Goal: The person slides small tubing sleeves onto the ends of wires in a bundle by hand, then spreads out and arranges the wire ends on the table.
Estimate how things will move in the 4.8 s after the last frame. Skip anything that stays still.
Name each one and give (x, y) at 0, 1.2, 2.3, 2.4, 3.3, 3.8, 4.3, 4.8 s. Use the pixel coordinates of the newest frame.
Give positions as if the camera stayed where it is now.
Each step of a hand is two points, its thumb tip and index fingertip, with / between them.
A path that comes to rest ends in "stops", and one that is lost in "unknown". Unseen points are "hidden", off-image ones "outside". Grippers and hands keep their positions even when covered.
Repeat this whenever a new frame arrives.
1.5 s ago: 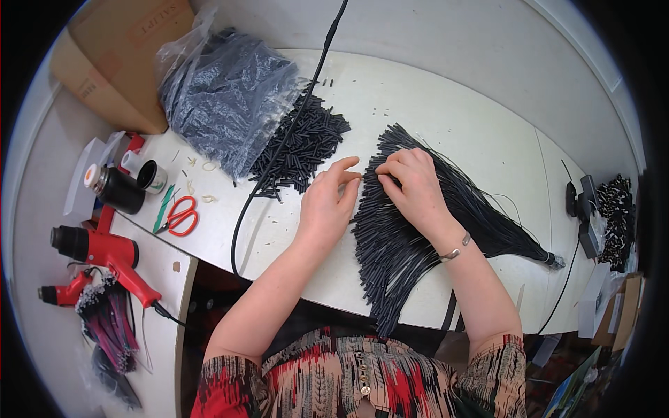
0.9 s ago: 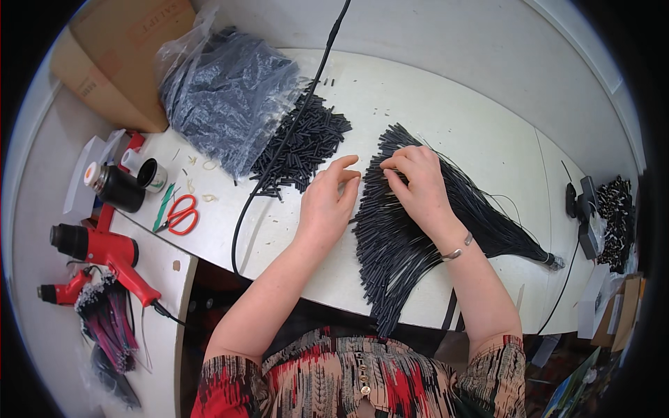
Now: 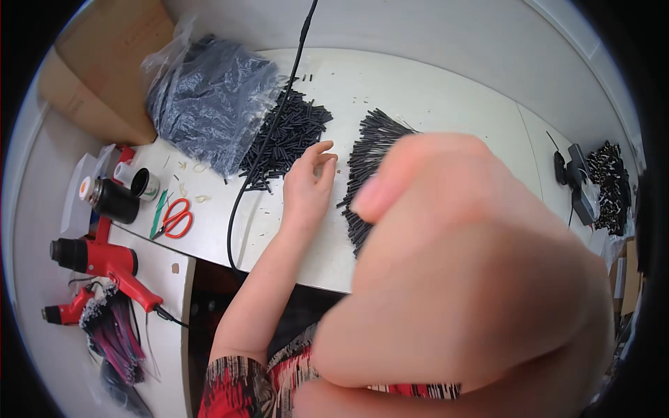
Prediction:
bundle of black wires: (374, 152) (374, 152) (374, 152) (374, 152) (374, 152) (451, 160) (440, 164) (443, 166)
left hand: (331, 161)/(327, 145) (338, 165)/(339, 150) (331, 167)/(332, 153) (333, 168)/(334, 155) (334, 156)/(337, 145) (380, 119)/(376, 115) (319, 118)/(317, 115) (306, 145)/(303, 144)
right hand: (413, 289)/(412, 273) (515, 235)/(528, 206) (411, 124)/(413, 126) (411, 124)/(413, 127) (399, 111)/(402, 109) (388, 122)/(388, 120) (392, 124)/(394, 124) (386, 127)/(389, 128)

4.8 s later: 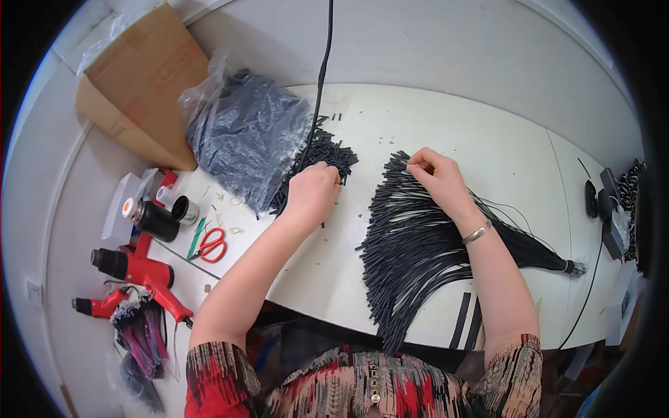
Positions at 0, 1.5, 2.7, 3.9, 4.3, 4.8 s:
left hand: (335, 185)/(332, 184) (388, 163)/(394, 166) (384, 155)/(397, 166) (384, 153)/(399, 166) (372, 149)/(389, 161) (378, 152)/(386, 157)

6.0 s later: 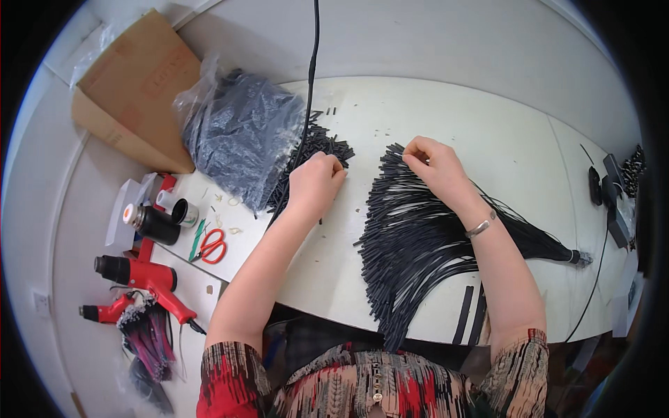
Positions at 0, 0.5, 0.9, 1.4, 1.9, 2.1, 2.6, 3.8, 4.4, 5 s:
small black tubing sleeve: hidden (367, 158) (389, 158) (393, 167) (397, 165) (399, 166) (399, 166) hidden hidden hidden
left hand: (341, 173)/(336, 172) (363, 159)/(360, 162) (380, 155)/(387, 158) (387, 158)/(392, 164) (381, 151)/(394, 159) (385, 152)/(398, 160) (383, 151)/(398, 160) (343, 138)/(362, 144) (347, 138)/(366, 145) (356, 168)/(359, 163)
right hand: (408, 158)/(412, 159) (406, 162)/(409, 162) (402, 165)/(406, 164) (402, 169)/(406, 167) (409, 167)/(412, 166) (408, 167)/(410, 166) (408, 168)/(411, 168) (412, 168)/(414, 168) (415, 167)/(417, 167) (399, 187)/(398, 186)

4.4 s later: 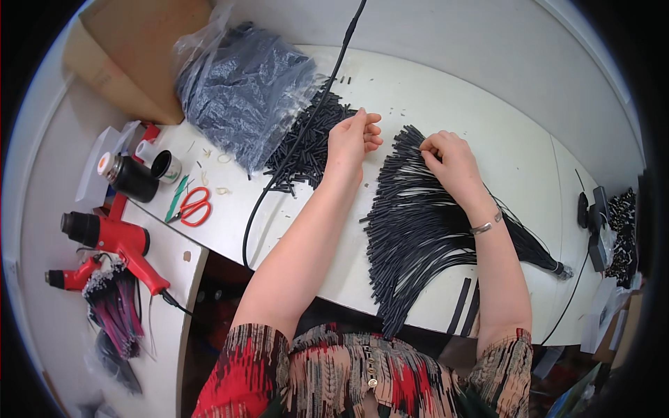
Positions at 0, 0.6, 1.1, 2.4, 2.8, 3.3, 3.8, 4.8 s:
left hand: (362, 110)/(379, 121) (369, 142)/(369, 138) (363, 195)/(363, 162) (366, 198)/(364, 159) (368, 198)/(364, 157) (368, 198)/(364, 157) (368, 198)/(361, 156) (367, 185)/(358, 148)
right hand: (426, 153)/(428, 153) (412, 170)/(410, 168) (403, 181)/(399, 176) stops

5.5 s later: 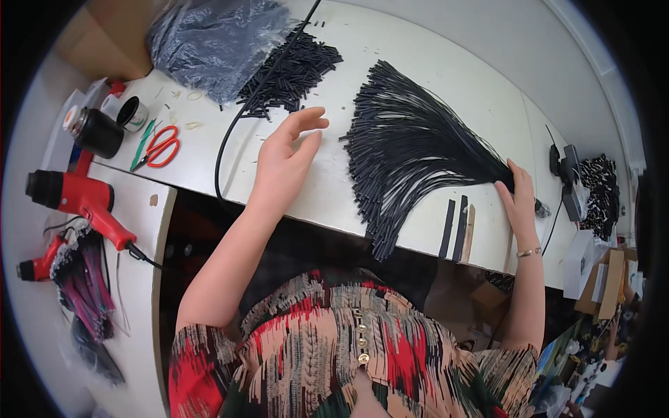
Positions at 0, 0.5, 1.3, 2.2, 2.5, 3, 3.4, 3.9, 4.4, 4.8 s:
bundle of black wires: (418, 146) (432, 136) (436, 132) (440, 136) stops
left hand: (318, 135)/(321, 112) (321, 160)/(328, 138) (398, 249)/(418, 190) (391, 235)/(411, 178) stops
right hand: (500, 183)/(511, 160) (504, 164)/(512, 149) (460, 190)/(450, 179) (435, 219)/(430, 215) (433, 224)/(426, 218) (431, 228)/(425, 223) (432, 231)/(427, 229) (433, 227)/(428, 221) (435, 220)/(434, 213) (437, 216)/(436, 209)

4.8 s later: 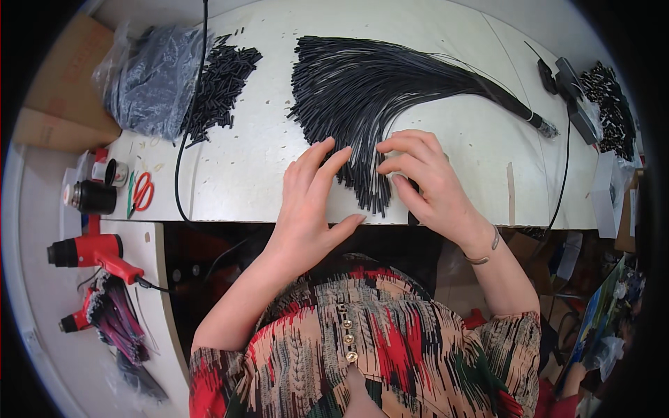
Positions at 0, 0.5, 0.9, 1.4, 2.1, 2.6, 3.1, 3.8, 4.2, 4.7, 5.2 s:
left hand: (354, 217)/(348, 152) (360, 202)/(351, 140) (359, 210)/(351, 144) unknown
right hand: (399, 177)/(392, 170) (398, 178)/(390, 171) (396, 181)/(384, 173) (391, 176)/(375, 167) (409, 171)/(395, 159) (408, 172)/(395, 160) (408, 172)/(396, 160) (418, 169)/(403, 158) (414, 155)/(398, 142) (383, 147)/(362, 135) (367, 146)/(341, 130)

